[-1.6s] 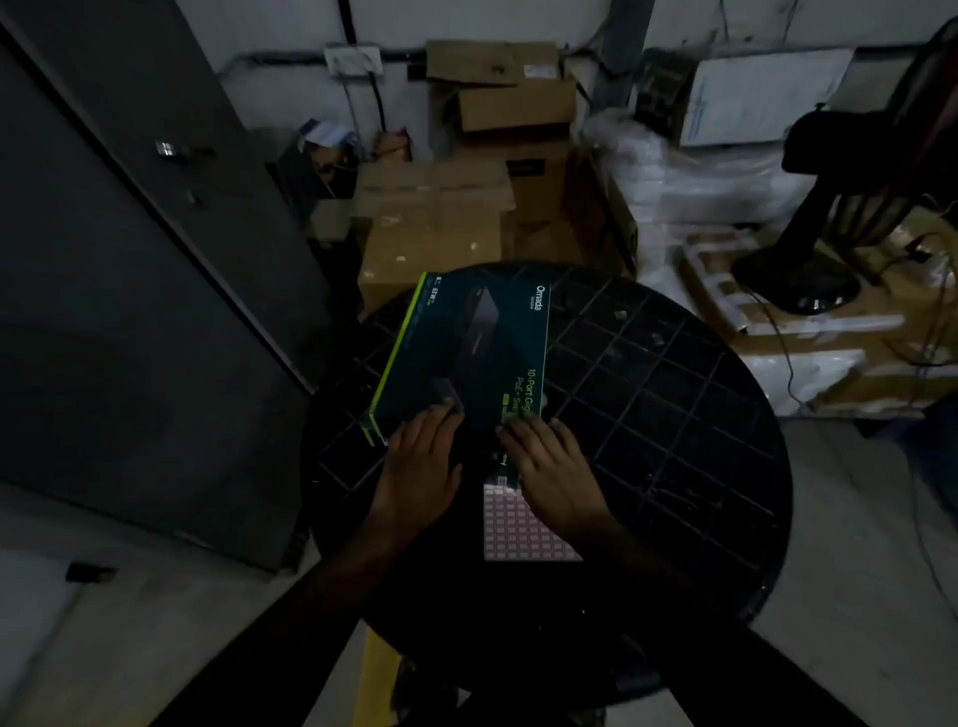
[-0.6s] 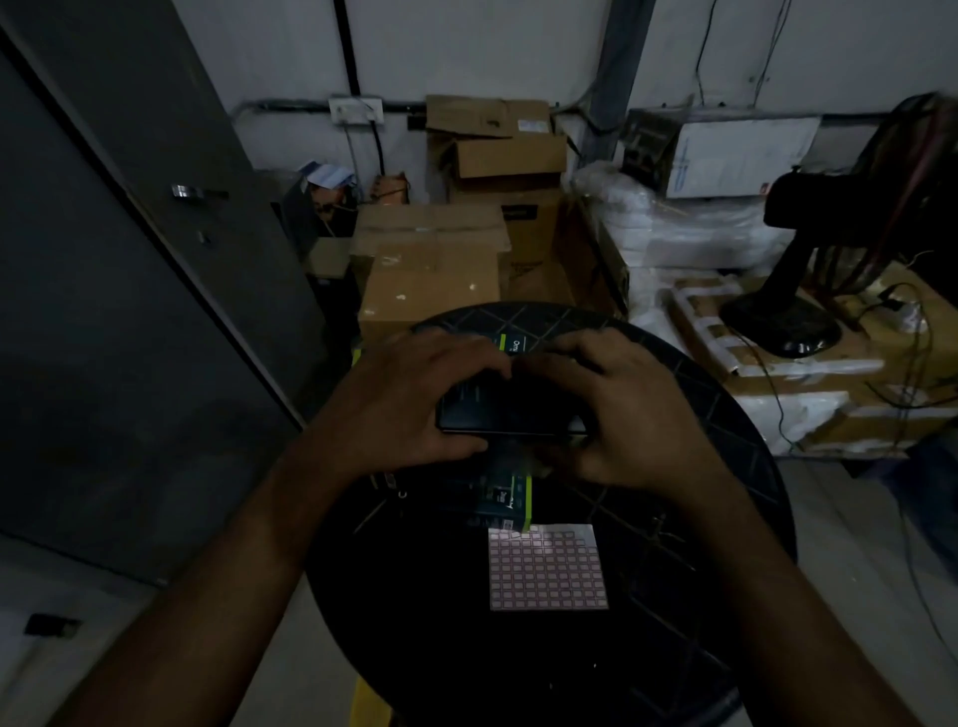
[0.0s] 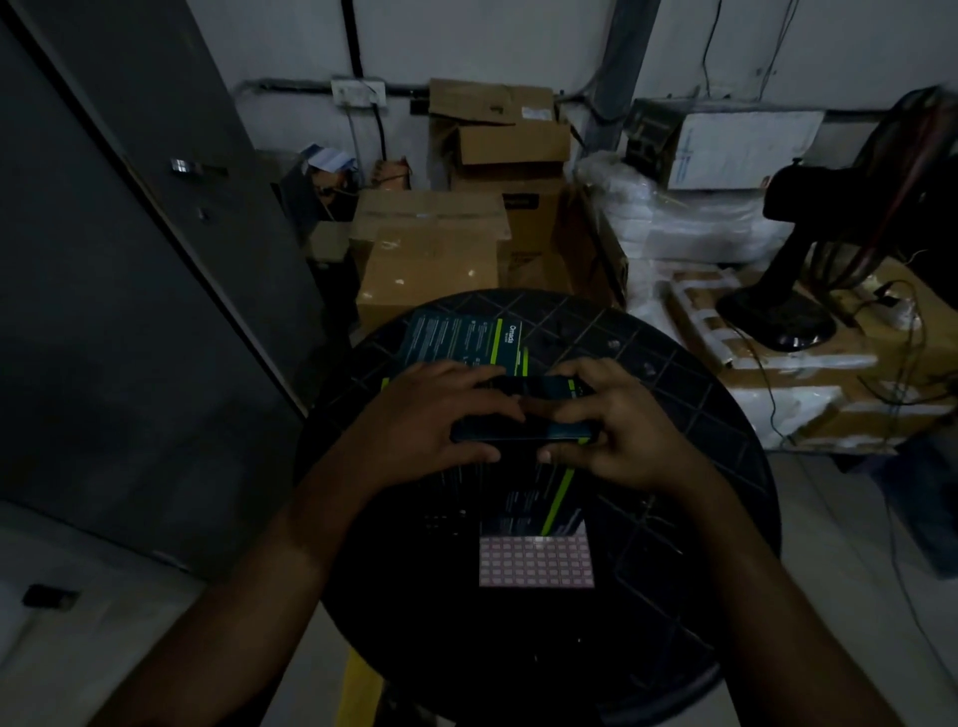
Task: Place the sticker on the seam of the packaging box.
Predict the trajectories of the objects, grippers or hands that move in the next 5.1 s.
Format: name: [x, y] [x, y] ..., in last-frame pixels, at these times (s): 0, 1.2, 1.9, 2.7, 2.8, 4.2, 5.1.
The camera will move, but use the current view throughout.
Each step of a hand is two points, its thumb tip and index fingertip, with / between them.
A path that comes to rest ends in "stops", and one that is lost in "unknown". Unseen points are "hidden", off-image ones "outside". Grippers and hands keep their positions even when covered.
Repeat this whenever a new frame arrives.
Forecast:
dark teal and green Omada box: [501, 447] [508, 463] [511, 466] [503, 462] [505, 459] [488, 453] [538, 481]
sheet of red-bordered stickers: [536, 556] [536, 556] [536, 556] [536, 556] [536, 556] [577, 545] [631, 402]
left hand: [504, 455]/[522, 409] [496, 461]/[501, 458] [449, 451]/[453, 444] [534, 480]/[532, 430] [543, 479]/[548, 420] [514, 479]/[520, 366] [551, 395]/[565, 366]
right hand: [536, 451]/[520, 402] [525, 461]/[515, 456] [563, 456]/[568, 441] [585, 475]/[563, 448] [583, 470]/[562, 444] [597, 530]/[606, 540] [680, 439]/[686, 442]

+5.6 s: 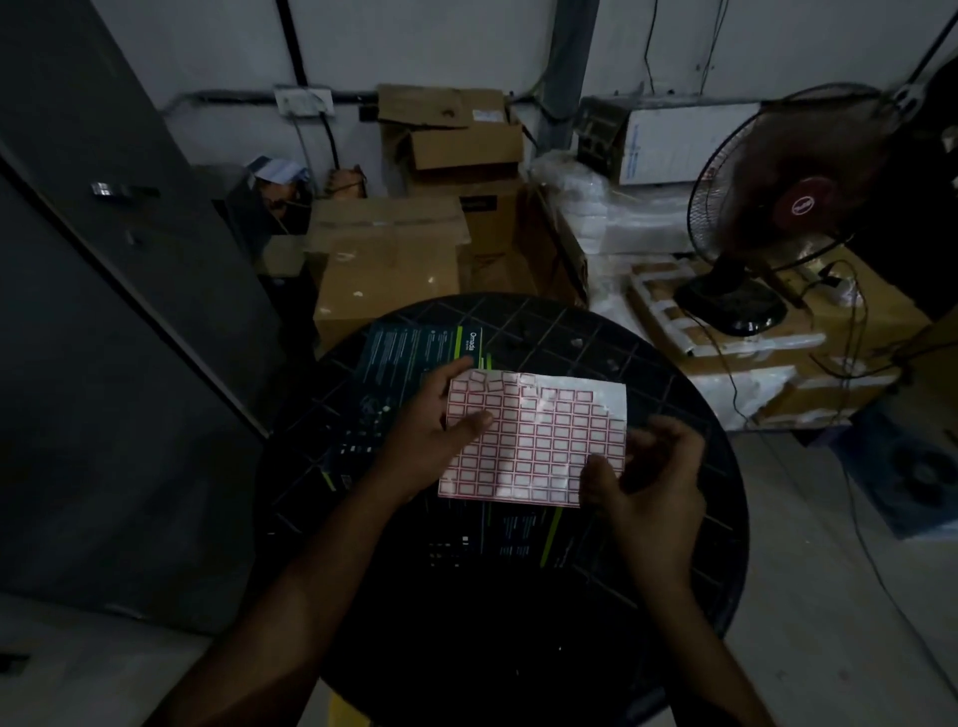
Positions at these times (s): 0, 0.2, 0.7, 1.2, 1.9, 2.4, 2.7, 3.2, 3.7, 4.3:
dark teal and green Omada box: [491, 502] [493, 507] [477, 524] [470, 529] [474, 526] [476, 518] [502, 469] [500, 521] [488, 491] [472, 494]
sheet of red-bordered stickers: [533, 439] [528, 429] [507, 484] [504, 496] [504, 476] [522, 482] [645, 430] [584, 472] [603, 517] hidden
small red-bordered sticker: hidden hidden hidden hidden [535, 393] [564, 368] [574, 373] [590, 380] [603, 386] [485, 475]
left hand: [486, 417]/[472, 362] [487, 426]/[485, 380] [475, 410]/[489, 398] [480, 412]/[499, 412] [460, 404]/[480, 416] [480, 387]/[500, 391] [481, 457]/[498, 427] [459, 513]/[469, 500] [467, 502]/[485, 453] [465, 491]/[473, 439]
right hand: [591, 457]/[641, 423] [560, 429]/[593, 370] [502, 412]/[494, 385] [497, 411]/[497, 403] [543, 399]/[534, 392] [544, 448]/[564, 369] [669, 422]/[720, 389] [583, 476]/[614, 450] [605, 394]/[609, 377] [493, 474]/[484, 466]

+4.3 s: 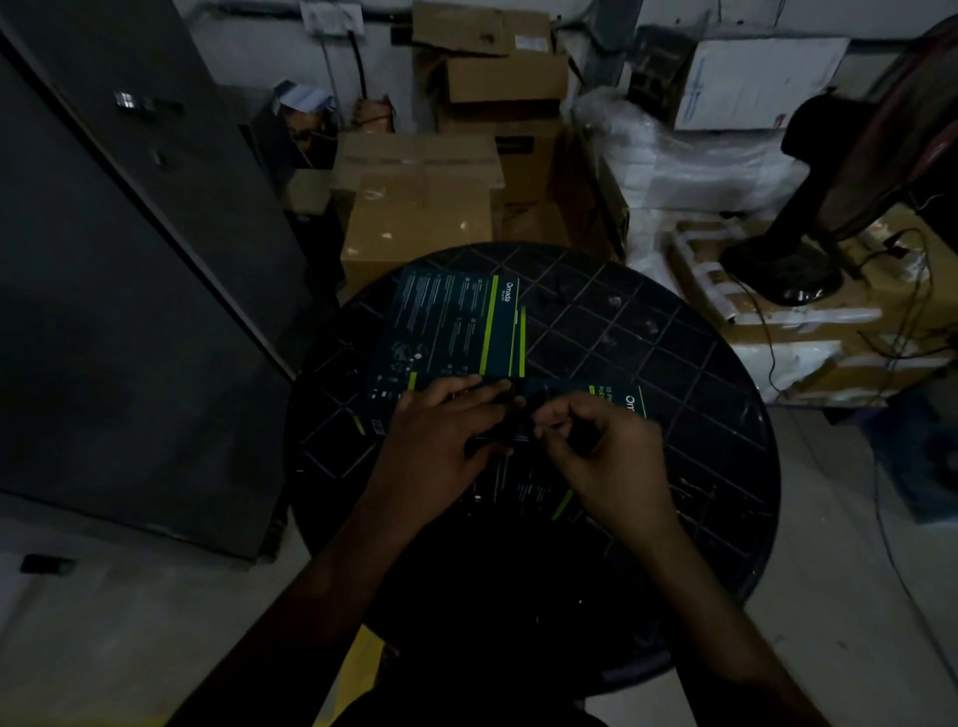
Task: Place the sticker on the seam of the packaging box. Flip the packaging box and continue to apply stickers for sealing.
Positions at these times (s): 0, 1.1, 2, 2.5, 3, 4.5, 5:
dark teal and green Omada box: [516, 450] [518, 448] [521, 444] [523, 445] [526, 450] [530, 441] [526, 433]
left hand: [509, 446]/[520, 393] [519, 442]/[527, 388] [518, 437]/[527, 389] [519, 437]/[529, 389] [514, 446]/[523, 430] [549, 431]/[544, 417] [548, 422]/[546, 390]
right hand: [542, 432]/[535, 422] [546, 443]/[567, 393] [547, 433]/[550, 418] [547, 436]/[543, 425] [543, 439]/[551, 434] [579, 473]/[604, 402] [567, 483]/[586, 404]

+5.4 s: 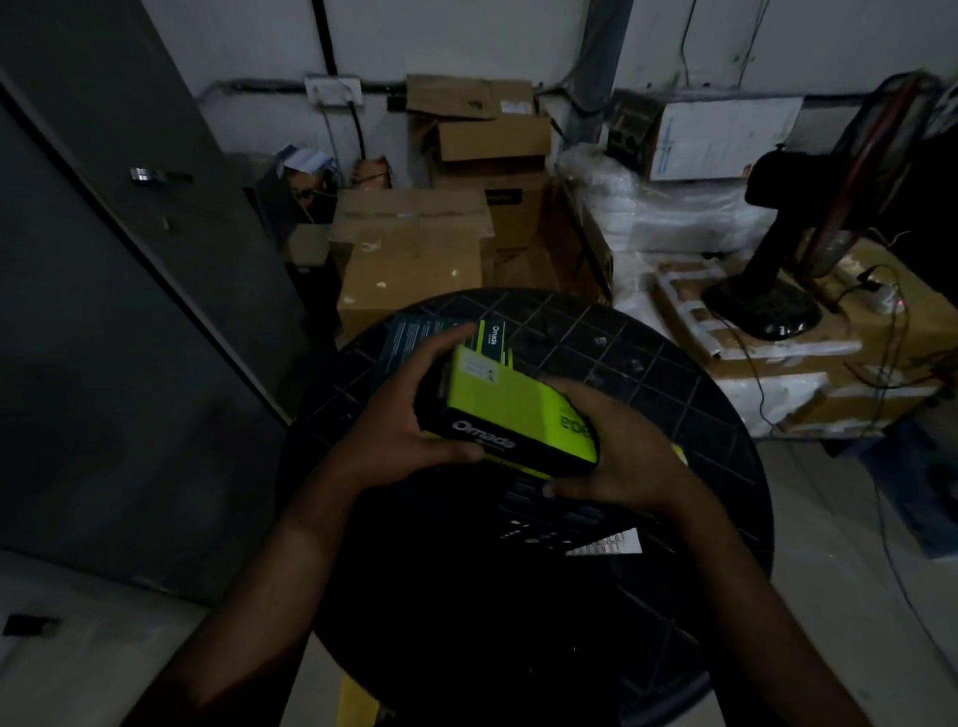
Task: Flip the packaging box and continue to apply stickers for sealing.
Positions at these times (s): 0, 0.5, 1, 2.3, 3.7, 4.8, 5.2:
dark teal and green Omada box: [516, 450] [516, 473] [544, 452] [507, 457] [504, 461] [472, 472] [486, 487]
sheet of red-bordered stickers: [611, 543] [611, 543] [611, 543] [611, 543] [600, 503] [513, 480] [512, 464]
left hand: [486, 451]/[471, 334] [507, 508]/[503, 415] [505, 489]/[489, 378] [513, 467]/[511, 392] [511, 470]/[512, 427] [446, 370]/[482, 383] [470, 430]/[480, 404]
right hand: [545, 493]/[543, 381] [537, 495]/[504, 400] [544, 456]/[537, 367] [585, 442]/[594, 404] [596, 541]/[647, 534] [575, 413]/[565, 408] [575, 424]/[590, 406]

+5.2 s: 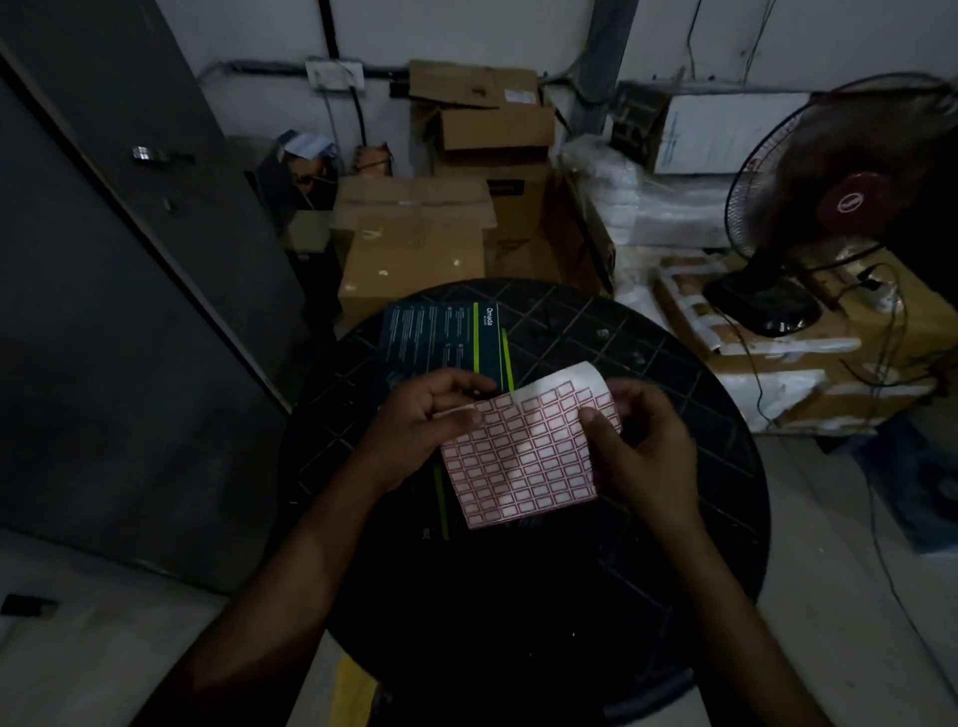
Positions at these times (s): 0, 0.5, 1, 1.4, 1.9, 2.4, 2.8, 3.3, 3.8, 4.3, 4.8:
sheet of red-bordered stickers: [524, 448] [504, 470] [508, 456] [512, 446] [500, 445] [505, 461] [505, 474] [505, 478] [514, 472] [502, 469] [476, 457]
left hand: [479, 416]/[490, 390] [493, 420]/[505, 413] [478, 412]/[496, 406] [480, 411]/[489, 405] [471, 396]/[481, 395] [500, 409]/[498, 395] [505, 408]/[501, 395] [493, 407]/[498, 395] [501, 414]/[501, 411] [489, 403]/[495, 404] [487, 405]/[494, 404]
right hand: [585, 411]/[600, 394] [523, 425]/[514, 408] [510, 423]/[513, 408] [490, 418]/[497, 404] [518, 402]/[529, 364] [527, 393]/[521, 406] [517, 395]/[504, 400] [521, 408]/[507, 410] [534, 407]/[524, 422] [523, 401]/[512, 412] [506, 400]/[494, 398]

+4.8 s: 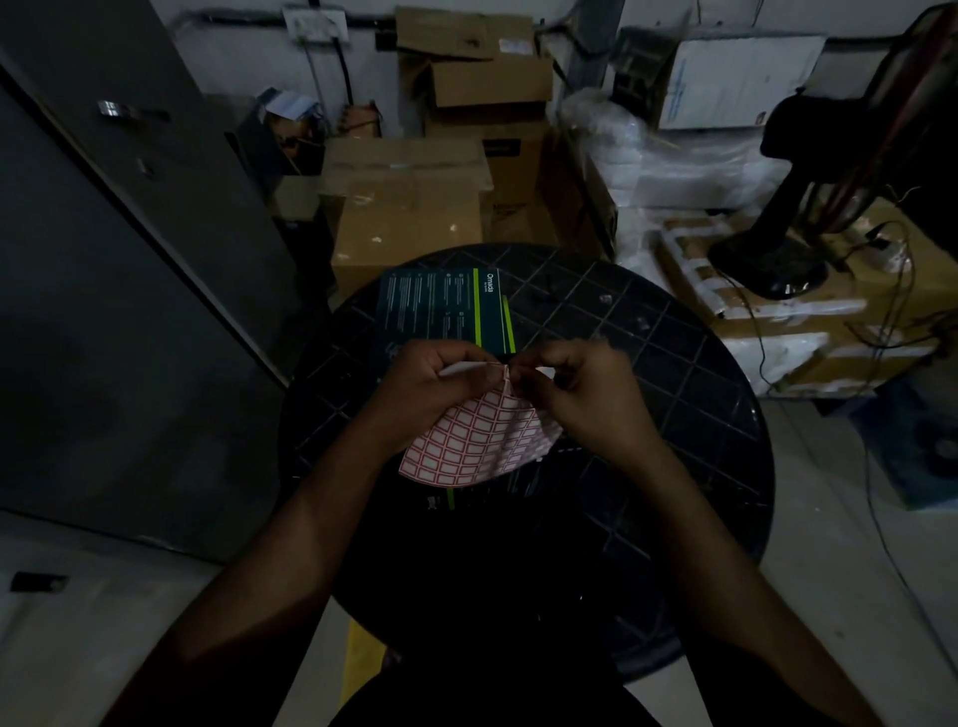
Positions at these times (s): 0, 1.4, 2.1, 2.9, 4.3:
dark teal and green Omada box: [498, 438] [498, 434] [499, 439] [515, 443] [531, 432]
sheet of red-bordered stickers: [486, 427] [505, 423] [507, 426] [523, 424] [600, 529]
small red-bordered sticker: hidden [517, 368] [528, 370] [593, 393] [652, 444]
left hand: [497, 373]/[503, 372] [495, 365]/[502, 364] [498, 368]/[503, 369] [502, 361]/[508, 345] [507, 434]/[506, 396]
right hand: [516, 368]/[504, 365] [559, 343]/[549, 361] [549, 350]/[533, 368] [602, 386]/[593, 402] [662, 443]/[654, 452]

